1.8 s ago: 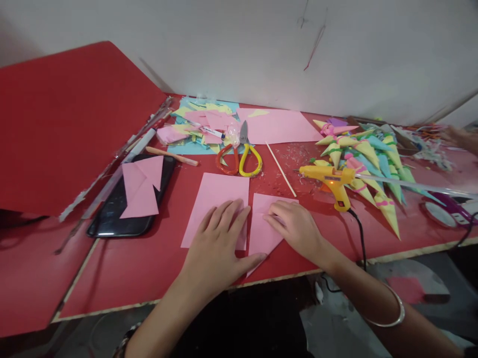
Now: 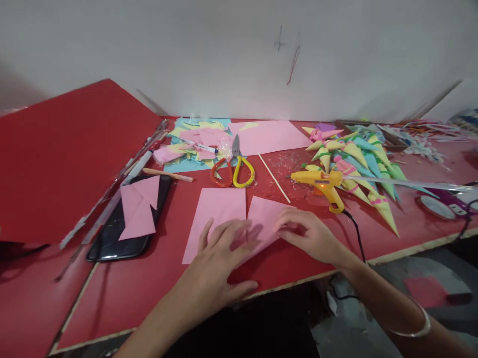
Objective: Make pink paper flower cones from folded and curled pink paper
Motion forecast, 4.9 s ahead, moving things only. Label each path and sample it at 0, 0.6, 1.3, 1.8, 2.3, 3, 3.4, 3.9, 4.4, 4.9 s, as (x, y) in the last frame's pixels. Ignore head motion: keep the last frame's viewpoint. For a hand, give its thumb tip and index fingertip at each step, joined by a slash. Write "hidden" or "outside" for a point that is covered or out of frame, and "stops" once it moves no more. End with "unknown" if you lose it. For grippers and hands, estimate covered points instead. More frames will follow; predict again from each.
pink paper folded diagonally: (264, 224) (274, 246) (268, 241) (267, 234) stops
left hand: (253, 275)/(259, 243) (244, 267)/(255, 256) (251, 282)/(257, 247) (252, 261)/(247, 255) (256, 261)/(242, 261) (255, 263)/(245, 258) (255, 264)/(248, 255) (254, 266)/(262, 241) (252, 271)/(264, 235) (244, 282)/(260, 234)
right hand: (276, 231)/(275, 236) (298, 267)/(293, 273) (280, 251)/(281, 257) (265, 229)/(274, 236) (266, 224)/(273, 234) (265, 223)/(274, 232) (266, 221)/(273, 232) (266, 222)/(272, 231) (266, 222)/(271, 229) (268, 252)/(256, 254)

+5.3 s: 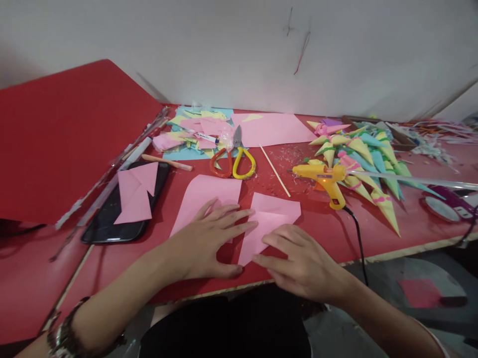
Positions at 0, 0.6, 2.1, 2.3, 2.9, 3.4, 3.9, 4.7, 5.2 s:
pink paper folded diagonally: (266, 223) (267, 221) (272, 248) (265, 275) (259, 239) (259, 236) (258, 235) (258, 236) (254, 239)
left hand: (238, 270)/(257, 226) (238, 271)/(257, 225) (240, 257)/(255, 246) (230, 248)/(247, 255) (238, 262)/(253, 255) (245, 254)/(242, 261) (233, 246)/(224, 257) (215, 271)/(238, 257) (209, 287)/(228, 261)
right hand: (270, 266)/(254, 259) (309, 232)/(296, 225) (308, 294)/(275, 278) (277, 278)/(253, 268) (274, 257)/(258, 255) (266, 256)/(267, 258) (263, 241)/(274, 248) (268, 243)/(264, 229) (296, 265)/(259, 257)

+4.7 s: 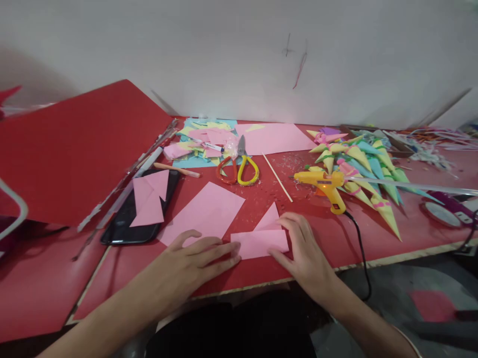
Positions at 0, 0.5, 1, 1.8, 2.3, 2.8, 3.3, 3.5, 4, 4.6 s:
pink paper folded diagonally: (263, 238) (260, 242) (260, 237) (258, 239) (258, 238) (261, 221) (259, 226) (261, 238) (262, 248) (275, 239)
stack of folded pink paper triangles: (149, 198) (149, 198) (186, 199) stops
left hand: (223, 270)/(245, 258) (217, 286)/(236, 262) (160, 207)/(150, 176) (133, 230)/(123, 194) (133, 230)/(129, 196) (250, 252)/(251, 222) (254, 221)/(247, 236) (247, 230)/(233, 253) (199, 236)/(207, 256) (124, 236)/(136, 217)
right hand: (272, 245)/(269, 232) (300, 267)/(264, 259) (297, 267)/(264, 256) (299, 270)/(262, 256) (298, 269)/(263, 256) (269, 237)/(261, 237) (269, 217)/(261, 226) (278, 214)/(273, 231) (275, 232)/(272, 242) (287, 227)/(286, 238)

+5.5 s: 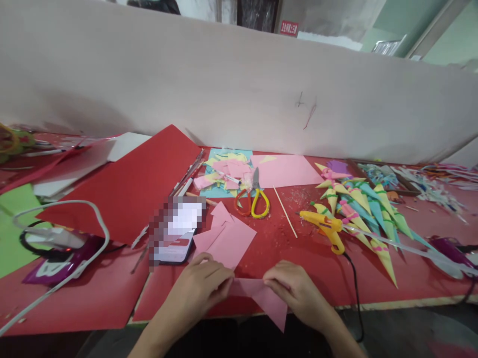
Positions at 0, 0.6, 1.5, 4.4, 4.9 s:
pink paper folded diagonally: (265, 296) (274, 293) (268, 282) (265, 273) (271, 280)
left hand: (228, 273)/(231, 288) (171, 246)/(176, 241) (167, 226)/(178, 219) (231, 160)/(230, 155) (178, 229)/(191, 220)
right hand: (264, 280)/(264, 294) (279, 272)/(277, 282) (276, 267)/(275, 277) stops

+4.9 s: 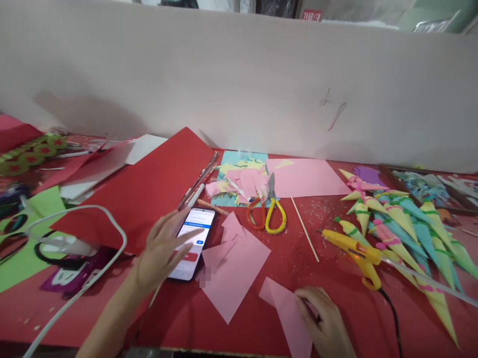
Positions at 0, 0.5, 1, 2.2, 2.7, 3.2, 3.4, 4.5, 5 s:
pink paper folded diagonally: (290, 313) (291, 316) (288, 319) (284, 339) (286, 290) (273, 291) (275, 288) (275, 353) (267, 308)
left hand: (188, 242)/(202, 231) (187, 261)/(198, 244) (216, 281)/(226, 257) (260, 295)/(264, 301) (253, 292)/(254, 276) (266, 301)/(282, 293) (268, 302)/(265, 306) (269, 285)/(250, 307) (256, 269)/(243, 294)
right hand: (299, 299)/(294, 305) (300, 298)/(295, 305) (296, 298)/(290, 304) (273, 302)/(274, 313) (303, 274)/(302, 286) (265, 305)/(272, 273) (279, 292)/(276, 272) (279, 299)/(293, 320) (280, 290)/(287, 304)

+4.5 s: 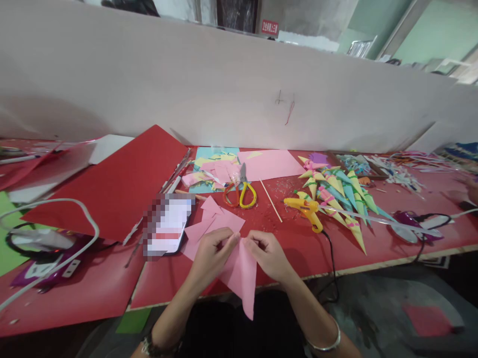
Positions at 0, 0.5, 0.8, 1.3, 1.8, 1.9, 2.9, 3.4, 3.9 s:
pink paper folded diagonally: (241, 271) (236, 250) (236, 248) (237, 258) (234, 239) (234, 239) (232, 243) (237, 241) (243, 259)
small pink paper strip: hidden (248, 244) (255, 239) (257, 248) (275, 238) (273, 238) (215, 169) (219, 172) (219, 172)
left hand: (236, 234)/(223, 251) (227, 228)/(218, 246) (232, 240)/(230, 240) (229, 244)/(221, 257) (215, 237)/(218, 238) (216, 238)/(217, 230) (217, 172)/(216, 173) (231, 249)/(234, 228) (230, 254)/(244, 255)
right hand: (243, 239)/(255, 253) (246, 238)/(252, 247) (253, 234)/(247, 240) (254, 231)/(266, 246) (279, 221)/(281, 235) (276, 222)/(277, 235) (235, 254)/(233, 233) (245, 239)/(244, 248) (261, 242)/(256, 248)

